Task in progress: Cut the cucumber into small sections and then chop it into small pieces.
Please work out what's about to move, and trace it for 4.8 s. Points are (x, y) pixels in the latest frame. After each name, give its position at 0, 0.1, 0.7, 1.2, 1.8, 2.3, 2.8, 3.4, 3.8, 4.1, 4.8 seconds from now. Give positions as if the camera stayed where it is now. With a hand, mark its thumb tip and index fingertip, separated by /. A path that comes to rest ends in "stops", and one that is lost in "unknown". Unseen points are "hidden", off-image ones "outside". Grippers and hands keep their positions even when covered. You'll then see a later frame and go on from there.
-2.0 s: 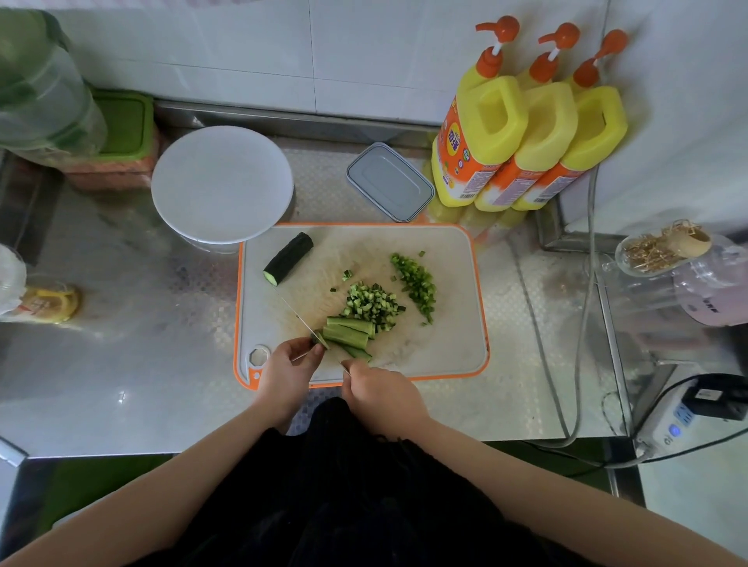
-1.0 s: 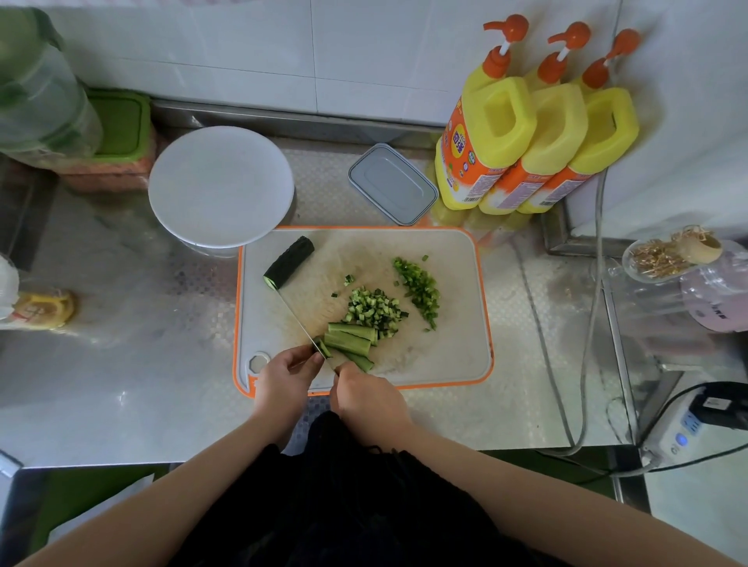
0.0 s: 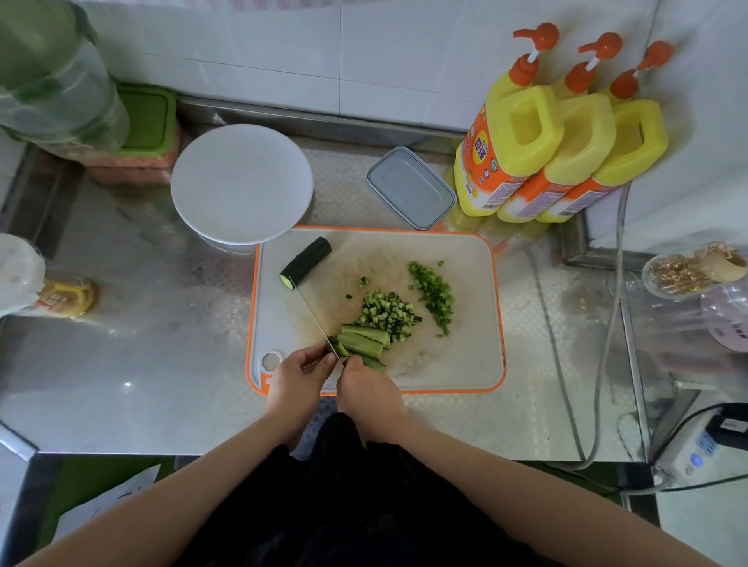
steel cleaver with black handle: (328, 341) (329, 341) (336, 339) (341, 342) (356, 336) (328, 337) (330, 341) (333, 338) (332, 339) (332, 341) (327, 343)
left hand: (331, 354)/(328, 345) (331, 353)/(328, 344) (338, 361)/(330, 349) (341, 357)/(335, 347) (342, 354)/(332, 350) (329, 356)/(342, 364) (327, 351)/(341, 353) (327, 347)/(335, 353) stops
right hand: (351, 378)/(351, 371) (349, 378)/(351, 370) (347, 377)/(354, 331) (357, 382)/(365, 374) (371, 364)/(379, 375) (352, 369)/(359, 373) (357, 368)/(356, 365) (357, 367)/(371, 384) (361, 363)/(379, 384) (365, 366)/(378, 386) (364, 373)/(364, 376)

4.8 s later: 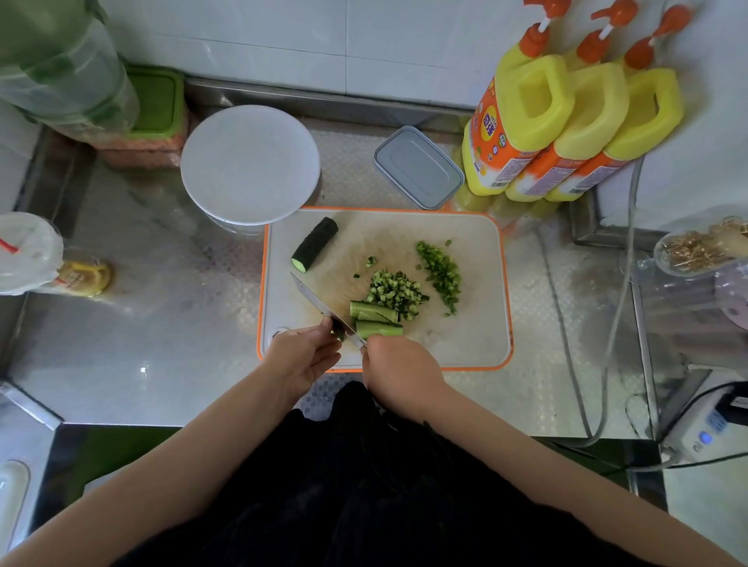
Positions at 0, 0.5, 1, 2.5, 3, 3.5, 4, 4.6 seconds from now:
steel cleaver with black handle: (335, 319) (334, 319) (334, 319) (323, 335) (370, 332) (429, 278) (423, 286) (420, 288)
dark-skinned cucumber slab: (338, 329) (338, 330) (338, 330) (327, 322) (303, 307) (365, 330) (386, 336) (382, 339)
left hand: (332, 320)/(338, 329) (332, 319)/(338, 331) (332, 322)/(337, 331) (328, 321)/(319, 318) (301, 309)/(295, 311) (369, 334)/(375, 322) (387, 336)/(391, 313) (364, 352)/(381, 334)
right hand: (371, 348)/(371, 351) (367, 349)/(368, 354) (363, 346)/(369, 354) (360, 362)/(364, 316) (401, 364)/(406, 330) (444, 322)/(457, 295) (441, 330)/(453, 300) (435, 330)/(445, 301)

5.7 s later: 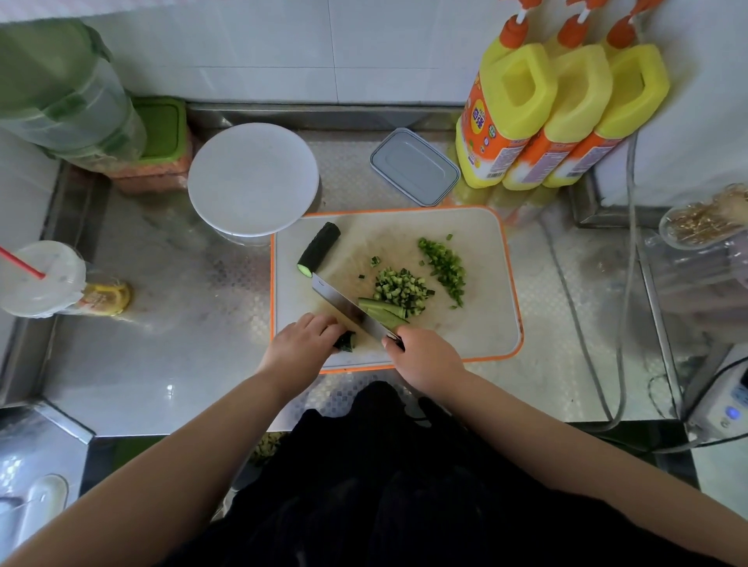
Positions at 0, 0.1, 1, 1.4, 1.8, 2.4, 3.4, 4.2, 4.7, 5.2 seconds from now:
steel cleaver with black handle: (356, 314) (355, 317) (358, 328) (355, 324) (353, 328) (354, 318) (349, 329) (348, 328) (341, 329) (349, 320)
left hand: (325, 361)/(335, 335) (325, 359)/(336, 333) (341, 352)/(343, 335) (341, 351)/(344, 338) (344, 339)/(347, 338) stops
right hand: (386, 335)/(405, 354) (387, 336)/(403, 355) (387, 342)/(400, 354) (386, 337)/(399, 350) (391, 342)/(396, 351) (380, 337)/(397, 350) (377, 346)/(391, 355) (384, 346)/(394, 357) (392, 351)/(390, 362) (373, 341)/(390, 353)

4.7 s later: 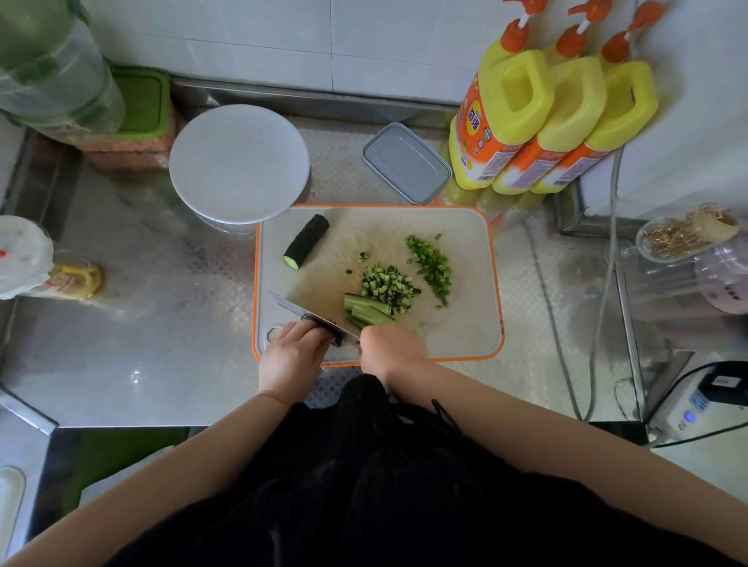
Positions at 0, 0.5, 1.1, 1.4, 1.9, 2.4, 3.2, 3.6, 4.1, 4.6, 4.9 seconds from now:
steel cleaver with black handle: (327, 324) (336, 316) (326, 326) (325, 326) (328, 325) (327, 325) (325, 325) (329, 322) (325, 325) (331, 346) (331, 346)
left hand: (326, 336)/(328, 336) (326, 336)/(325, 338) (320, 338)/(316, 342) (318, 337)/(317, 340) (310, 351)/(318, 341) (296, 357)/(314, 341) (298, 354)/(312, 340) (306, 339)/(316, 338) (312, 330)/(304, 322) (323, 331)/(328, 325) (329, 329)/(331, 330)
right hand: (377, 348)/(375, 360) (358, 338)/(375, 350) (367, 351)/(373, 359) (371, 352)/(373, 361) (358, 346)/(372, 355) (356, 345)/(378, 360) (355, 345)/(375, 355) (353, 343)/(374, 355) (358, 337)/(372, 346) (370, 350)/(370, 338) (374, 352)/(371, 339)

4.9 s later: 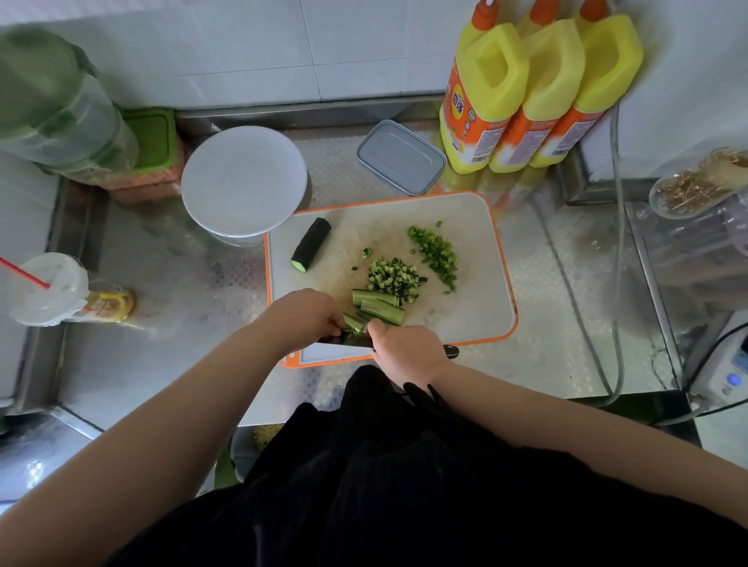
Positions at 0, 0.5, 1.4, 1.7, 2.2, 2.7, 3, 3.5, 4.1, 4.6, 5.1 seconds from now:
steel cleaver with black handle: (342, 340) (342, 340) (421, 280) (421, 278) (416, 288) (398, 283) (390, 290) (388, 297) (391, 295) (392, 310) (390, 314)
dark-skinned cucumber slab: (349, 326) (347, 323) (379, 326) (381, 325) (383, 324) (338, 325) (338, 325) (342, 329) (344, 322) (360, 320) (361, 321)
bunch of pale cucumber strips: (378, 306) (378, 306) (384, 313) (383, 318) (350, 297) (317, 277) (318, 283) (309, 284) stops
left hand: (338, 325)/(341, 326) (341, 312)/(345, 316) (382, 326)/(383, 288) (366, 345)/(374, 309) (355, 331)/(369, 317) (317, 286)/(311, 271) (320, 292)/(317, 271) (330, 346)/(344, 323) (347, 328)/(345, 305) (372, 325)/(350, 313) (364, 326)/(352, 308)
right hand: (384, 342)/(380, 330) (381, 342)/(381, 329) (445, 308)/(451, 305) (445, 308)/(451, 306) (440, 313)/(444, 311) (429, 312)/(435, 310) (420, 318)/(427, 314) (418, 323)/(425, 318) (419, 322)/(426, 318) (425, 328)/(432, 326) (424, 333)/(433, 334)

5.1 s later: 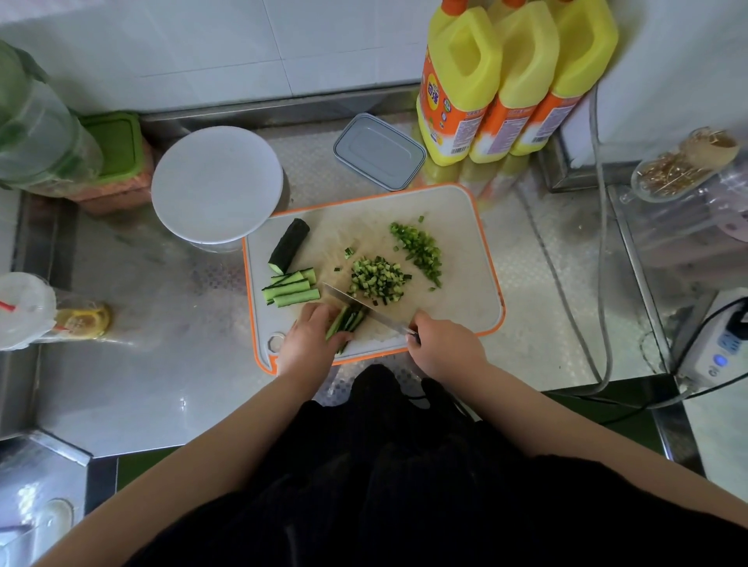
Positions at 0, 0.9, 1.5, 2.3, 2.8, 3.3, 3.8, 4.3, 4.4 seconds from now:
left hand: (350, 328)/(336, 310) (361, 321)/(345, 325) (358, 321)/(346, 327) (358, 324)/(351, 326) stops
right hand: (410, 332)/(420, 332) (416, 329)/(424, 330) (414, 326)/(422, 326) (406, 338)/(416, 342) (402, 332)/(417, 338) (400, 336)/(416, 339) (402, 326)/(421, 336) (396, 339)/(411, 343) (401, 342)/(410, 343)

